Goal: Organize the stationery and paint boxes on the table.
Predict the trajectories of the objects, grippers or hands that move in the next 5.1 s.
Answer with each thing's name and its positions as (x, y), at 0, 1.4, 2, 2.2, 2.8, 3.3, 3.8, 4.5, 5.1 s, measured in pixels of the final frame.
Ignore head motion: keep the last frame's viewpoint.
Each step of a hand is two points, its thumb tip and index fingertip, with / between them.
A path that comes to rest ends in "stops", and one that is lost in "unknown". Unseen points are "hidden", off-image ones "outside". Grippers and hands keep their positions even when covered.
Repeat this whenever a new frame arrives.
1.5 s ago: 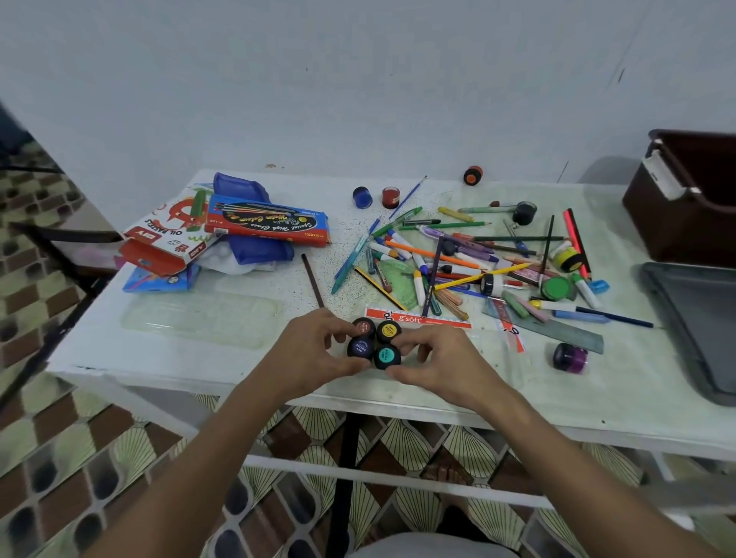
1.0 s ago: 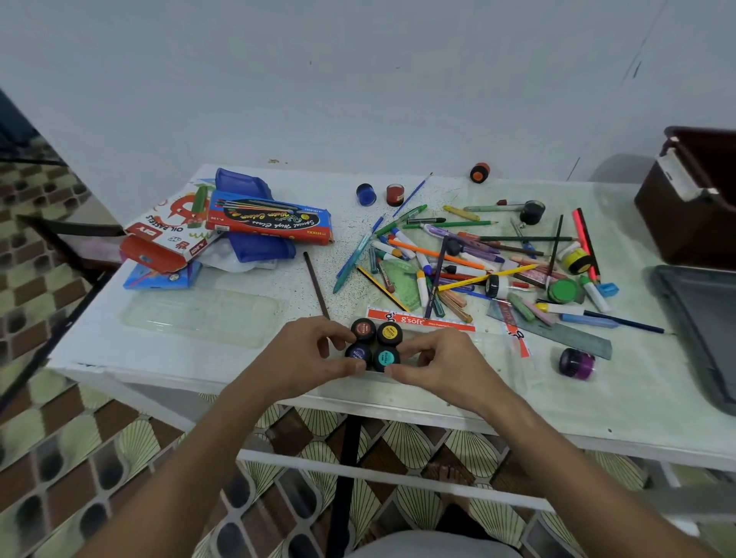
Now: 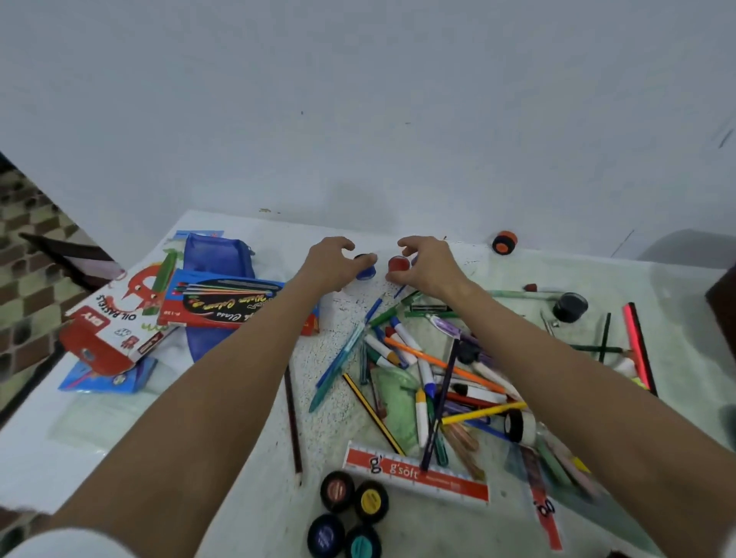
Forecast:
blue paint jar: (365, 267) (405, 506) (408, 505) (409, 506) (409, 516) (410, 523) stops
red paint jar: (399, 267) (446, 526) (445, 525) (444, 519) (445, 527) stops
white paint jar: (520, 427) (520, 427) (520, 427) (520, 427) (520, 427) (520, 427) (517, 425) (396, 548) (399, 557)
left hand: (376, 252)/(352, 244) (407, 546)/(412, 491) (413, 539)/(418, 485) (414, 530)/(420, 480) (407, 539)/(404, 518) (527, 460)/(532, 405) (532, 449)/(528, 405) outside/(406, 537) outside/(415, 515)
right hand: (386, 278)/(400, 244) (426, 547)/(436, 495) (425, 546)/(436, 489) (432, 540)/(439, 492) (433, 549)/(437, 508) outside/(642, 540) outside/(619, 548) outside/(444, 543) outside/(442, 529)

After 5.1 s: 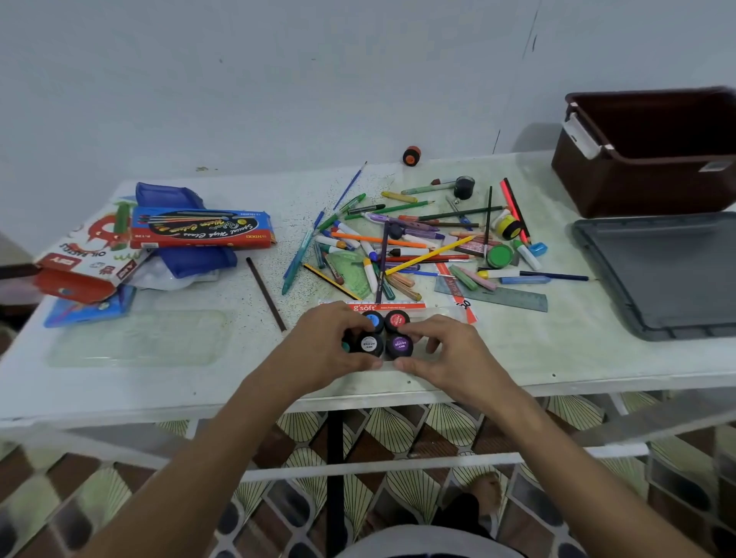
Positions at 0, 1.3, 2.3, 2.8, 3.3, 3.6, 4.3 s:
green paint jar: (498, 257) (502, 251) (424, 252) (425, 313) stops
yellow paint jar: (507, 225) (507, 225) (475, 268) (454, 316) stops
left hand: (385, 362)/(376, 320) (523, 259)/(501, 241) (431, 261)/(439, 240) (441, 332)/(434, 304) (440, 341)/(431, 303) (445, 337)/(427, 299) (424, 180)/(411, 165)
right hand: (393, 362)/(395, 321) (513, 241)/(523, 219) (471, 281)/(467, 254) (454, 333)/(446, 301) (450, 335)/(443, 310) (451, 336)/(450, 304) (469, 194)/(471, 173)

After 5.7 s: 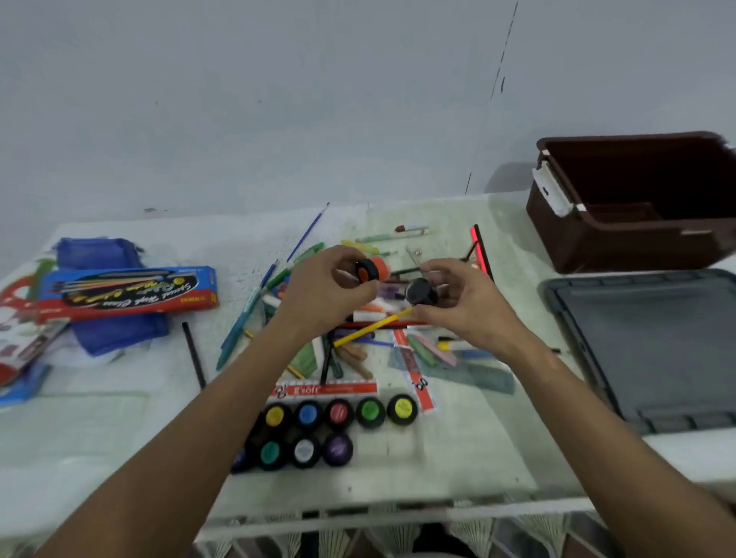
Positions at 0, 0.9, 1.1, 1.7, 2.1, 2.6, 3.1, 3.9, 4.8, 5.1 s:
orange paint jar: (371, 270) (369, 441) (372, 446) (370, 450) hidden hidden hidden (370, 448) stops
black paint jar: (421, 292) (406, 439) (407, 441) (404, 448) hidden hidden hidden hidden (405, 441) (405, 441)
clear paint box lid: (69, 426) (69, 426) (69, 426) (69, 426) (69, 426) (75, 421) (86, 428) (321, 397) (329, 415) (332, 412)
left hand: (379, 281)/(369, 259) (383, 465)/(375, 434) (383, 465)/(371, 444) (384, 474)/(376, 412) (216, 424)/(205, 379) outside (1, 492)/outside (237, 471)/(220, 363) (257, 490)/(236, 398) (264, 481)/(236, 392)
right hand: (414, 310)/(417, 271) (389, 477)/(396, 414) (390, 478)/(397, 411) (384, 485)/(396, 409) (218, 460)/(234, 390) (102, 474)/(128, 369) (131, 466)/(144, 382) (400, 469)/(397, 377) (407, 491)/(401, 393) (411, 470)/(404, 387)

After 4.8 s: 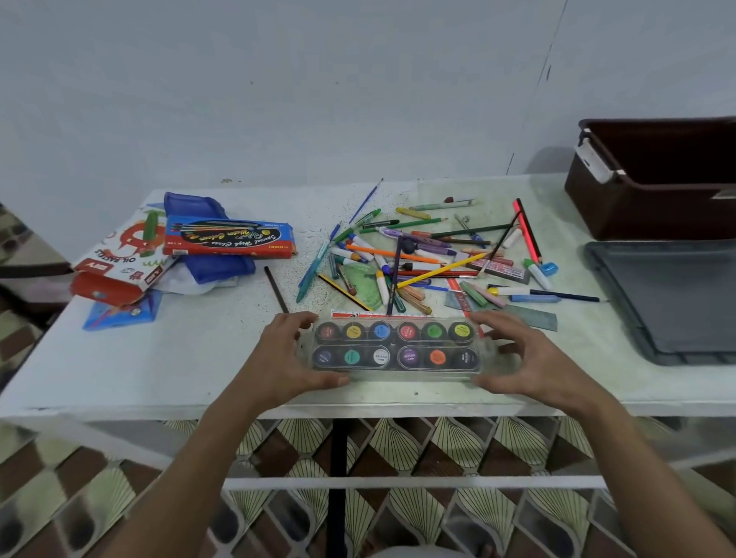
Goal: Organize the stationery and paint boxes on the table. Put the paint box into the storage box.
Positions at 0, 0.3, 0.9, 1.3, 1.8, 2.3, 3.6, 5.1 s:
indigo paint jar: (323, 357) (323, 357) (323, 357) (323, 357) (324, 356) (410, 254) (619, 168) hidden
teal paint jar: (352, 357) (352, 357) (352, 357) (352, 357) (351, 356) (437, 256) (630, 172) (625, 180)
blue paint jar: (381, 331) (381, 331) (381, 331) (381, 331) (380, 330) (468, 228) (655, 157) (644, 167)
red paint jar: (407, 331) (407, 331) (407, 331) (407, 331) (407, 329) (498, 228) (673, 160) (660, 168)
white paint jar: (381, 357) (381, 357) (381, 357) (381, 357) (381, 355) (470, 254) (653, 174) (646, 180)
purple paint jar: (409, 357) (409, 357) (409, 357) (409, 357) (409, 355) (505, 252) (681, 174) (671, 179)
green paint jar: (434, 331) (434, 331) (434, 331) (434, 331) (433, 329) (528, 228) (695, 162) hidden
yellow paint jar: (461, 331) (461, 331) (461, 331) (461, 331) (461, 328) (562, 225) (723, 160) hidden
orange paint jar: (437, 358) (437, 358) (437, 358) (437, 358) (437, 355) (540, 250) (709, 173) (697, 177)
black paint jar: (465, 358) (465, 358) (465, 358) (465, 358) (464, 355) (569, 251) (726, 178) hidden
clear paint box base: (393, 351) (393, 351) (393, 351) (393, 351) (395, 350) (489, 247) (671, 170) (662, 177)
clear paint box lid: (393, 343) (394, 343) (394, 345) (395, 345) (395, 344) (485, 242) (666, 167) (657, 174)
left hand: (347, 380)/(320, 319) (349, 379)/(319, 315) (316, 346)/(303, 341) (315, 349)/(309, 334) (353, 381)/(322, 323) (443, 281)/(427, 233) (642, 181)/(599, 155) (621, 169)/(607, 148)
right hand: (473, 386)/(464, 316) (472, 379)/(465, 313) (475, 353)/(479, 339) (475, 355)/(475, 339) (451, 385)/(461, 325) (555, 270)/(565, 216) outside/(721, 157) (696, 166)/(697, 151)

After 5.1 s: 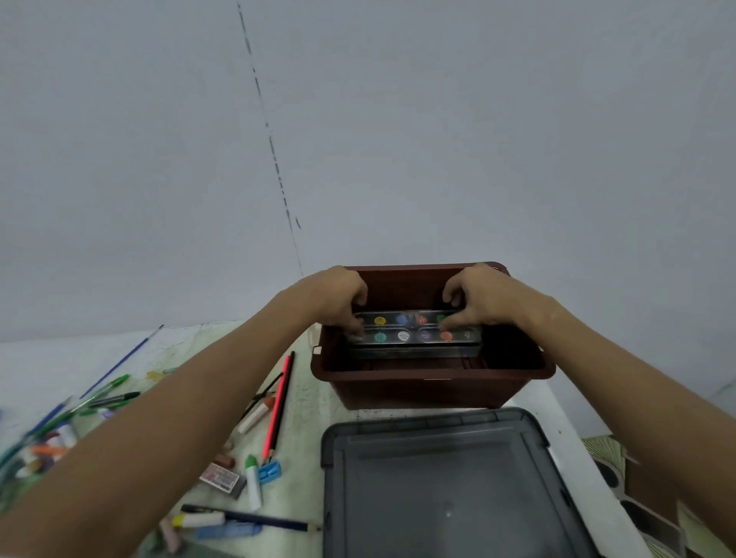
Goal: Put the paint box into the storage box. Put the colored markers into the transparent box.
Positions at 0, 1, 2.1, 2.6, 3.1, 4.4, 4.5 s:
blue and red colour pencil box: hidden outside outside outside outside outside (14, 373)
left hand: (365, 330)/(360, 301) outside outside outside outside outside outside
right hand: (435, 328)/(447, 305) outside outside outside outside outside outside

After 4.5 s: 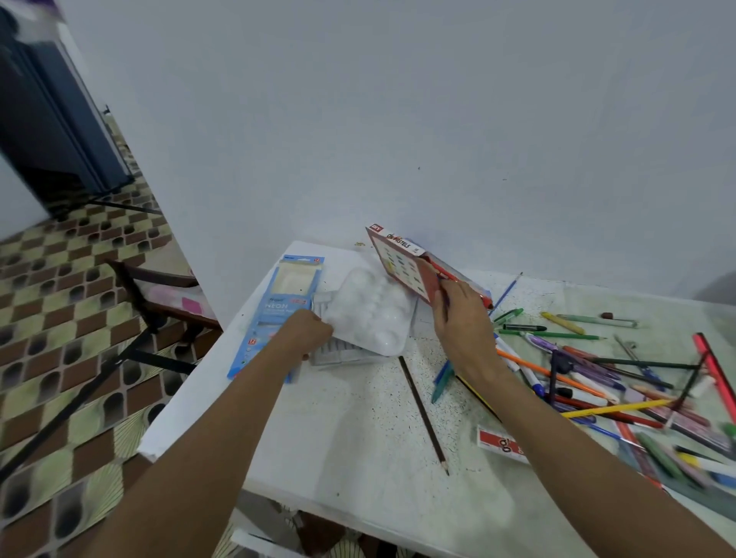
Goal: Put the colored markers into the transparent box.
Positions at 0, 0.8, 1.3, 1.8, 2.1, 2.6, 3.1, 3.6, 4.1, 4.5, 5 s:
blue plastic pencil case: (430, 274) (444, 286) stops
oil pastels box: (408, 265) (401, 300) (391, 296) stops
white paint palette: (371, 311) (365, 326) stops
transparent marker tray: (345, 349) (345, 349) (340, 341) (415, 286) (552, 339) (727, 421) outside (657, 518) (625, 539) (636, 534) (650, 532)
left hand: (327, 327)/(325, 331) (291, 317)/(261, 304) (285, 336)/(250, 310) (372, 340)/(364, 265) (491, 353)/(473, 309) (734, 430)/outside (729, 509)/(673, 363) outside/(586, 452) outside/(557, 460) outside/(565, 465) (729, 471)/(700, 435)
right hand: (438, 293)/(436, 290) (379, 351)/(383, 324) (324, 336)/(335, 301) (457, 272)/(456, 270) (626, 336)/(613, 337) outside outside outside outside/(703, 508) outside/(727, 501) outside

